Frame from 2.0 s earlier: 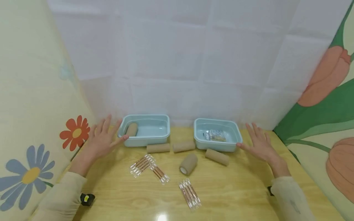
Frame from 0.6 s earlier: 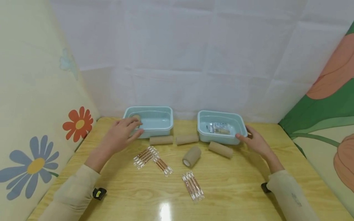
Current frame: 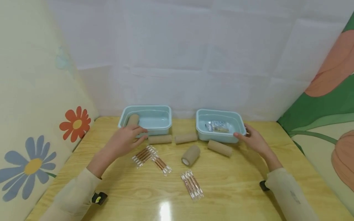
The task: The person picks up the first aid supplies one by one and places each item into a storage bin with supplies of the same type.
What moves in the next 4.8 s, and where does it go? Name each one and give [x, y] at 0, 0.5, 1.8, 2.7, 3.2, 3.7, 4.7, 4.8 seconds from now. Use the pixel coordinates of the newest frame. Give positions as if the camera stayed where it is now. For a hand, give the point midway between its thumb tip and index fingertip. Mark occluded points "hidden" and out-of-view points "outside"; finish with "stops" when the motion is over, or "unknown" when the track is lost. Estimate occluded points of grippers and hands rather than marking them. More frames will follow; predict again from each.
clear packet of brown cotton swabs: [144, 156] [144, 156] [146, 155] [142, 155] [142, 155] [146, 150] [161, 147] [162, 147]
left hand: [137, 135] [139, 141] [137, 155] [135, 152] [135, 150] [139, 147] [152, 143] [153, 143]

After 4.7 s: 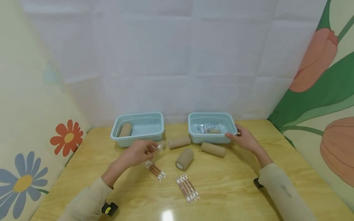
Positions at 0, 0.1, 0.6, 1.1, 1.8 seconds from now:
clear packet of brown cotton swabs: [154, 153] [155, 153] [162, 145] [170, 141] [184, 132]
left hand: [145, 150] [147, 149] [155, 142] [161, 137] [175, 128]

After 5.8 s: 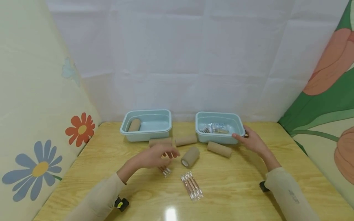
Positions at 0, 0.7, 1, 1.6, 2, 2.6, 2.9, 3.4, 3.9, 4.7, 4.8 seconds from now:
narrow packet of brown cotton swabs: [163, 168] [163, 168] [163, 168] [164, 168] [165, 164] [169, 159] [170, 159] [172, 158] [178, 155] [192, 147] [193, 146]
left hand: [164, 156] [158, 164] [158, 164] [155, 165] [157, 162] [161, 156] [161, 155] [163, 153] [169, 151] [182, 142] [183, 141]

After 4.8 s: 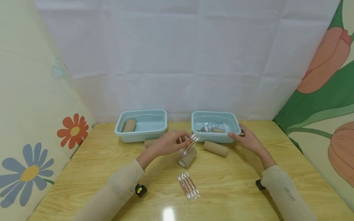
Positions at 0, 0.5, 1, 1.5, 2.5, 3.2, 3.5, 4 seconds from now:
narrow packet of brown cotton swabs: [189, 145] [195, 139] [198, 130] [199, 123] [202, 128] stops
left hand: [179, 141] [185, 134] [189, 126] [189, 119] [186, 117] [185, 117] [184, 121] [187, 131]

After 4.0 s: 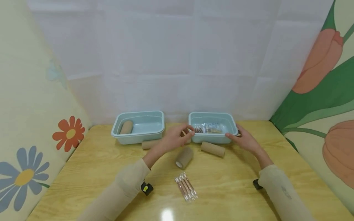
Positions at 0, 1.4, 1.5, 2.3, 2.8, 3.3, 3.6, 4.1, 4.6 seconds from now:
clear packet of brown cotton swabs: [186, 187] [186, 187] [186, 187] [187, 188] [186, 190] [187, 190] [194, 188] [198, 174] [204, 163]
left hand: [184, 132] [180, 179] [179, 181] [177, 185] [176, 186] [177, 184] [181, 182] [186, 172] [192, 159]

